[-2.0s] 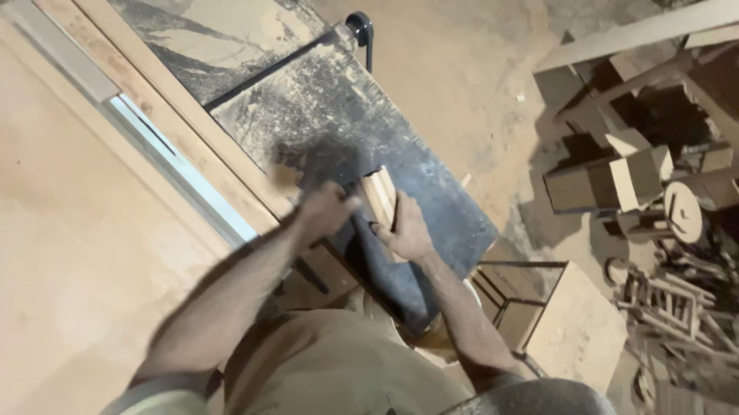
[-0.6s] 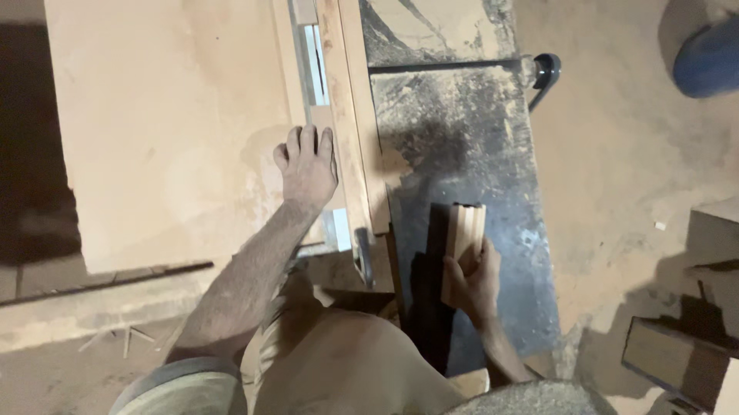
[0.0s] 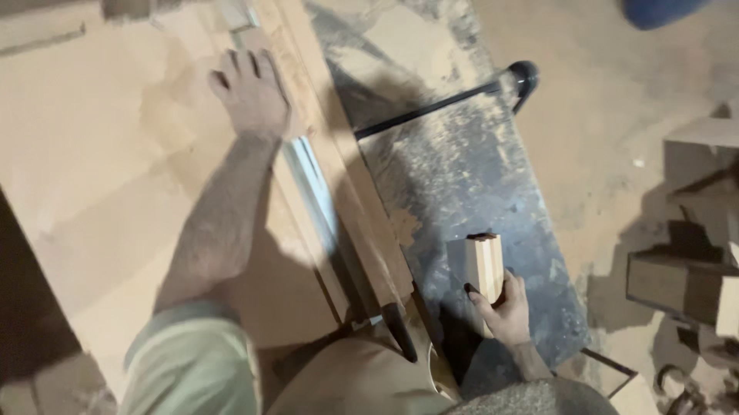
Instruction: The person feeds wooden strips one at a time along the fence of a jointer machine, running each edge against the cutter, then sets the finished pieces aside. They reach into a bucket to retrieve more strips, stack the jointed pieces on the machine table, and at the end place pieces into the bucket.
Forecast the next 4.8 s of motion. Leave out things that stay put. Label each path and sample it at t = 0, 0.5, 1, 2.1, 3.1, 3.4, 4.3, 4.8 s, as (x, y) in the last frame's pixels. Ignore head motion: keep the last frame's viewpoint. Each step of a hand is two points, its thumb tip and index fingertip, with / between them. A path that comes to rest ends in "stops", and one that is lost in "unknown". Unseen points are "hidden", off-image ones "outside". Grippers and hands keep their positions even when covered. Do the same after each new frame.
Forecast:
bundle of wooden strips: (485, 277) (477, 263) (468, 246) (481, 264) (461, 263) (443, 267) (463, 283) (468, 295)
tan wooden strip: (271, 81) (285, 101) (285, 101) (285, 101) hidden hidden hidden hidden
tan wooden strip: hidden hidden (455, 252) (312, 180) (268, 67) (268, 67) hidden hidden
tan wooden strip: hidden hidden hidden hidden hidden (408, 320) (324, 213) (281, 121)
left hand: (269, 75)/(261, 53) (448, 222)/(434, 209) (453, 224)/(457, 208) (307, 168)/(295, 146) (405, 247)/(413, 207) (383, 274)/(383, 235) (322, 199)/(309, 179) (281, 111)/(269, 91)
right hand: (473, 297)/(496, 271) (462, 278)/(497, 244) (459, 253)/(473, 237) (472, 277)/(488, 258) (450, 280)/(476, 242) (443, 295)/(462, 258) (463, 313)/(473, 298) (466, 325)/(481, 308)

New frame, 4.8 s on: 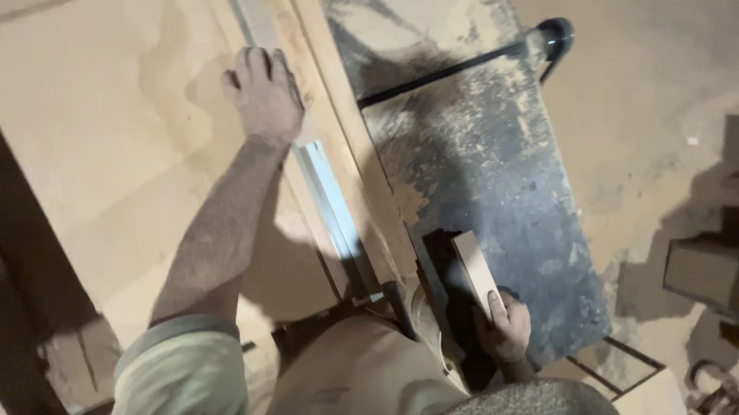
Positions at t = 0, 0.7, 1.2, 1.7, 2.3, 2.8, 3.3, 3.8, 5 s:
bundle of wooden strips: (479, 277) (441, 232) (462, 258) (461, 261) (465, 277) (443, 235) (459, 251) (456, 257) (451, 233)
tan wooden strip: (284, 86) (256, 30) hidden hidden hidden hidden hidden hidden hidden
pale wooden strip: hidden hidden (346, 221) (320, 169) (265, 40) outside outside hidden hidden
pale wooden strip: hidden hidden hidden hidden hidden hidden (347, 230) (329, 187) (251, 2)
left hand: (287, 77)/(275, 56) (438, 265)/(443, 251) (352, 214)/(334, 193) (321, 164)/(307, 143) (268, 34)/(252, 10) (405, 228)/(402, 194) (355, 234)/(337, 213) (337, 190)/(325, 166) (424, 233)/(423, 186)
right hand: (476, 306)/(492, 291) (447, 281)/(450, 252) (457, 294)/(472, 276) (464, 292)/(473, 277) (467, 304)/(479, 289) (452, 282)/(451, 260) (460, 284)/(468, 268) (454, 293)/(466, 274) (456, 279)/(451, 255)

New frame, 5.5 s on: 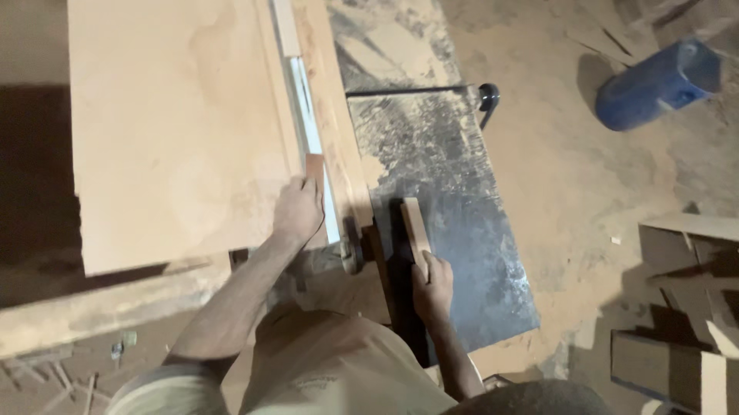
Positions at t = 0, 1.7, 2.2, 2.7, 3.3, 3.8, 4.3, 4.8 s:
bundle of wooden strips: (417, 236) (371, 212) (401, 241) (401, 247) (408, 255) (317, 198) (315, 188) (292, 130)
reddish-brown wooden strip: (315, 196) (294, 21) (294, 21) (294, 21) hidden hidden hidden hidden
pale wooden strip: hidden hidden (313, 195) (303, 143) (283, 33) (284, 22) stops
left hand: (320, 196)/(314, 181) (364, 207)/(363, 163) (313, 195)/(309, 179) (306, 149)/(302, 131) (288, 38)/(283, 22) (282, 159)/(278, 145) (320, 187)/(310, 165) (299, 130)/(291, 111)
right hand: (417, 265)/(425, 251) (377, 249)/(377, 229) (400, 274)/(404, 258) (400, 280)/(405, 263) (406, 285)/(416, 266) (321, 238)/(328, 231) (393, 263)/(410, 246) (405, 296)/(423, 276)

